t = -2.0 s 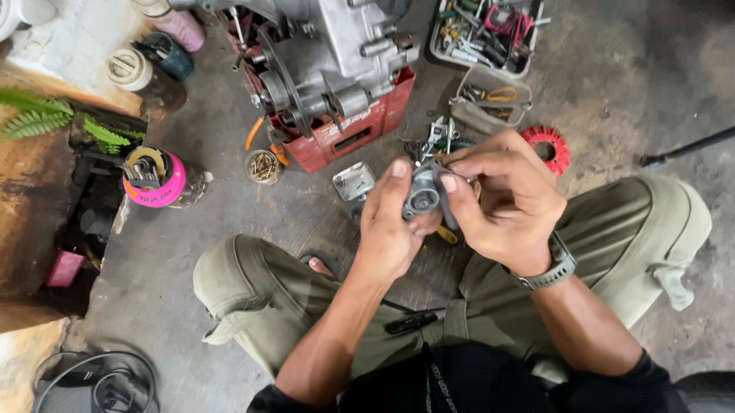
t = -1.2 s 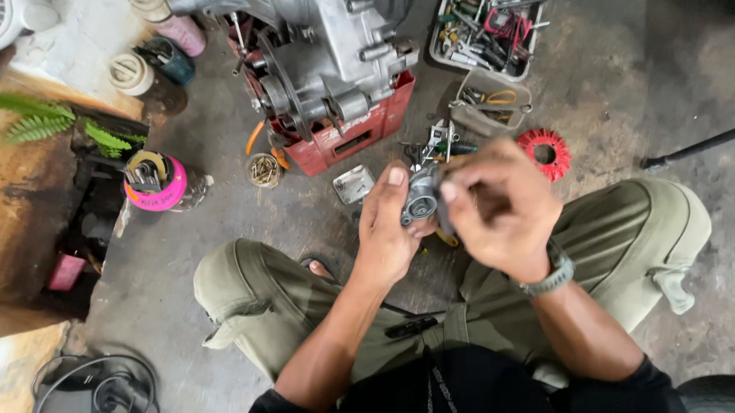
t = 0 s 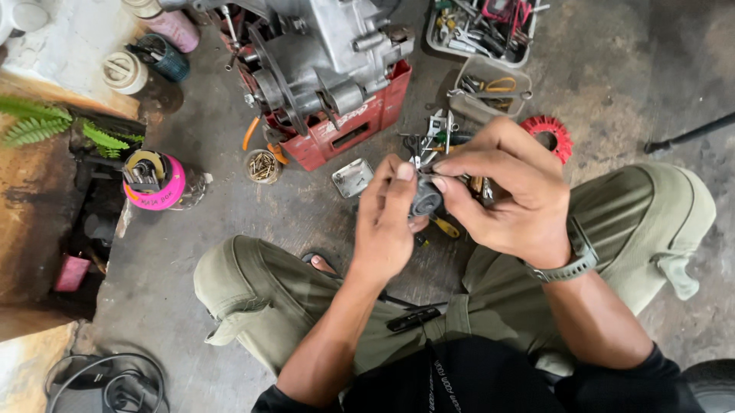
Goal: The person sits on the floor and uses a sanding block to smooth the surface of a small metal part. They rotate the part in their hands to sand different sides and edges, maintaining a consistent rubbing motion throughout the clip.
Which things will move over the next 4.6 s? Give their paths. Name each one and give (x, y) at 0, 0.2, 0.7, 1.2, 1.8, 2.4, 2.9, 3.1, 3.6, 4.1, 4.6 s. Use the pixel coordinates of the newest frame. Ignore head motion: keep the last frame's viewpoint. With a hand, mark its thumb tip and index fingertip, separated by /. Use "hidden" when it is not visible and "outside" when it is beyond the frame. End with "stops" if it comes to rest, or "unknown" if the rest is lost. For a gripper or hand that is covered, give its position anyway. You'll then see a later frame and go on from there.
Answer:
small silver metal engine part: (426, 197) (426, 198) (421, 197) (422, 197) (420, 198) (422, 196) (400, 180) (402, 181) (405, 186) (407, 183) (406, 179)
folded gray sandpaper piece: (431, 177) (428, 177) (428, 177) (430, 176) (438, 177) (433, 168) (463, 162) (440, 168) (424, 166) (429, 150) (433, 151)
left hand: (411, 172)/(410, 196) (408, 169)/(404, 194) (406, 170)/(404, 194) (407, 170)/(406, 193) (407, 168)/(403, 190) (412, 169)/(411, 189) (385, 155)/(391, 188) (380, 154)/(398, 192) (386, 158)/(402, 181) (385, 159)/(406, 193) (383, 162)/(399, 191)
right hand: (438, 179)/(443, 166) (439, 182)/(442, 169) (435, 180)/(438, 164) (438, 181)/(441, 160) (440, 180)/(442, 165) (436, 177)/(440, 158) (491, 144)/(503, 146) (438, 184)/(457, 146) (430, 177)/(436, 166) (435, 171)/(441, 176) (435, 169)/(455, 179)

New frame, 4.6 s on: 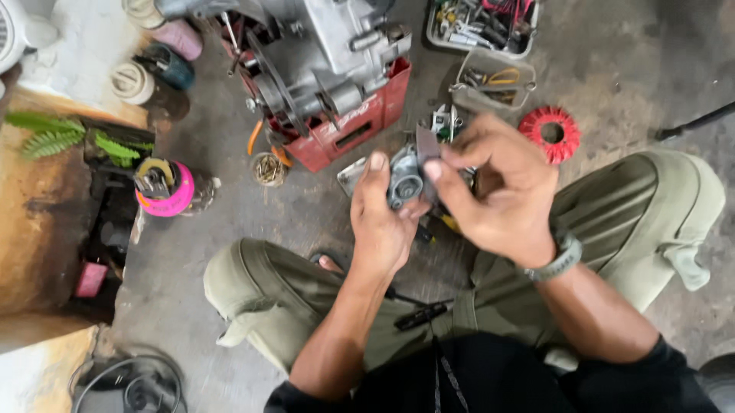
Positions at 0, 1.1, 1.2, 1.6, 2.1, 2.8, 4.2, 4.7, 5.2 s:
small silver metal engine part: (404, 179) (399, 181) (402, 184) (399, 184) (412, 190) (410, 189) (409, 190) (412, 193) (406, 196)
folded gray sandpaper piece: (427, 150) (426, 155) (426, 166) (429, 163) (432, 167) (419, 162) (419, 169) (422, 171) (422, 177)
left hand: (381, 162)/(398, 191) (370, 166)/(398, 190) (370, 163)/(401, 175) (368, 164)/(397, 182) (382, 162)/(401, 192) (384, 164)/(393, 187) (395, 163)/(398, 183) (396, 162)/(394, 181) (392, 167)/(395, 181)
right hand: (430, 169)/(450, 177) (431, 169)/(451, 180) (435, 169)/(449, 179) (439, 167)/(456, 179) (436, 179)/(447, 173) (425, 174)/(436, 180) (430, 171)/(442, 176) (434, 169)/(447, 179) (432, 176)/(445, 182)

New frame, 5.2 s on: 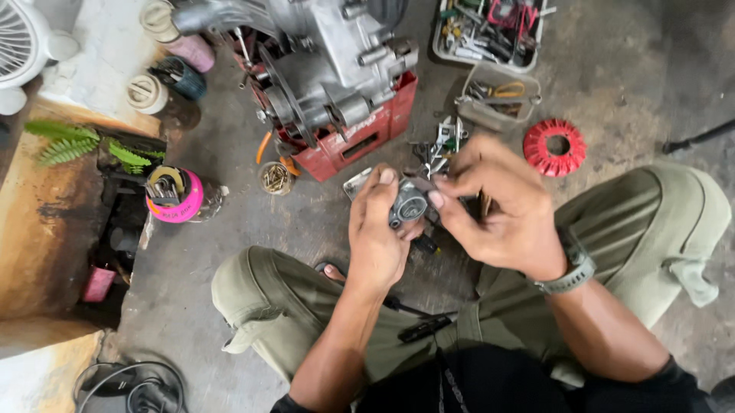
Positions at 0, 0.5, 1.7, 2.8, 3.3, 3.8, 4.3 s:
folded gray sandpaper piece: (425, 186) (423, 186) (411, 182) (423, 184) (423, 184) (422, 169) (420, 166)
left hand: (395, 175)/(398, 190) (392, 174)/(391, 194) (401, 187)/(423, 194) (387, 170)/(408, 179) (377, 170)/(407, 194) (376, 172)/(419, 185) (377, 175)/(414, 185)

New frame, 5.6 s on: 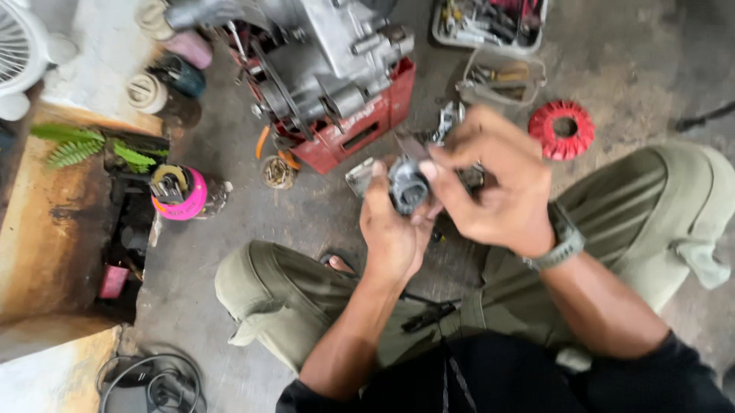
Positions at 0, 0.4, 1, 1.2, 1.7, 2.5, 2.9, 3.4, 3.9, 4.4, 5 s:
folded gray sandpaper piece: (415, 153) (416, 165) (412, 147) (442, 147) (412, 153) (410, 162) (412, 173) (421, 163) (425, 167) (422, 165) (417, 158)
left hand: (377, 170)/(415, 182) (372, 163)/(410, 180) (373, 168)/(409, 188) (366, 162)/(397, 201) (375, 167)/(417, 174) (367, 169)/(397, 183) (368, 174)/(396, 175) (372, 163)/(403, 183) (374, 160)/(403, 209) (373, 171)/(404, 180) (376, 171)/(403, 180)
right hand: (431, 165)/(444, 172) (430, 164)/(447, 173) (430, 164)/(440, 170) (453, 156)/(471, 158) (426, 169)/(436, 173) (420, 172)/(435, 173) (429, 172)/(449, 190) (427, 168)/(446, 178) (434, 170)/(449, 168) (430, 171)/(444, 176) (432, 167)/(444, 164)

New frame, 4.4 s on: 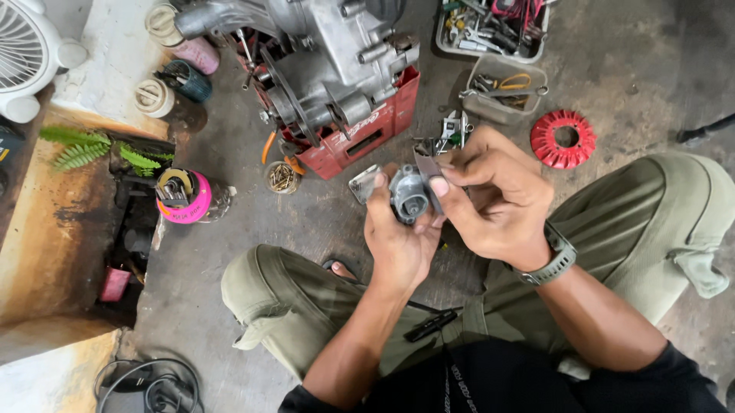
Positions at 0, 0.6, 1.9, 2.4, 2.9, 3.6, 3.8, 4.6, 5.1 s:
small silver metal engine part: (410, 195) (412, 194) (424, 199) (424, 199) (423, 196) (408, 194) (409, 196) (414, 201) (418, 203)
folded gray sandpaper piece: (428, 172) (424, 165) (429, 168) (431, 169) (428, 170) (423, 182) (426, 184) (422, 194) (421, 196)
left hand: (379, 177)/(410, 187) (382, 177)/(409, 187) (392, 172)/(413, 197) (394, 173)/(430, 194) (392, 173)/(422, 198) (377, 175)/(393, 197) (372, 179)/(386, 202) (378, 186)/(395, 199) (382, 186)/(396, 204)
right hand: (436, 178)/(450, 183) (439, 174)/(450, 171) (440, 176)/(455, 179) (443, 177)/(456, 179) (440, 178)/(454, 181) (438, 190)/(452, 197) (441, 187)/(462, 203) (440, 194)/(465, 206) (438, 200)/(470, 216)

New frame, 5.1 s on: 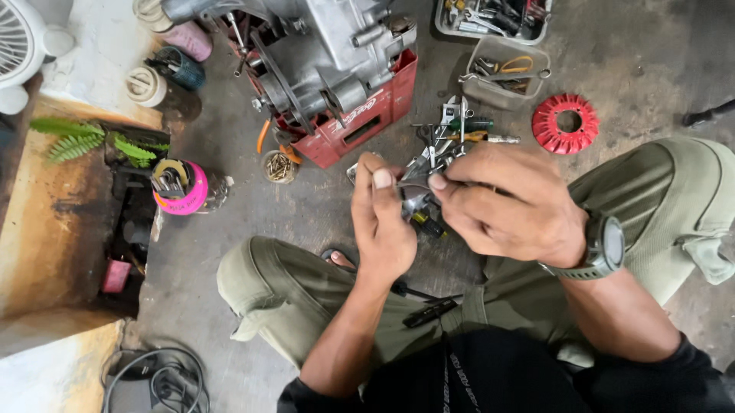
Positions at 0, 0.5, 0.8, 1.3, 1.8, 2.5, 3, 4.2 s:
small silver metal engine part: (415, 195) (415, 192) (408, 191) (407, 188) (411, 188) (392, 183) (399, 183) (404, 183)
folded gray sandpaper piece: (417, 187) (424, 184) (427, 177) (425, 174) (420, 176) (441, 161) (413, 161) (421, 161)
left hand: (377, 178)/(392, 195) (378, 175)/(396, 189) (377, 173)/(390, 188) (370, 174)/(384, 188) (372, 181)/(386, 192) (368, 157)/(382, 189) (370, 154)/(409, 188) (375, 162)/(407, 172)
right hand: (434, 191)/(467, 208) (440, 185)/(473, 207) (443, 176)/(473, 194) (439, 173)/(470, 190) (435, 178)/(463, 191) (454, 172)/(461, 159) (422, 167)/(432, 170) (434, 169)/(455, 176)

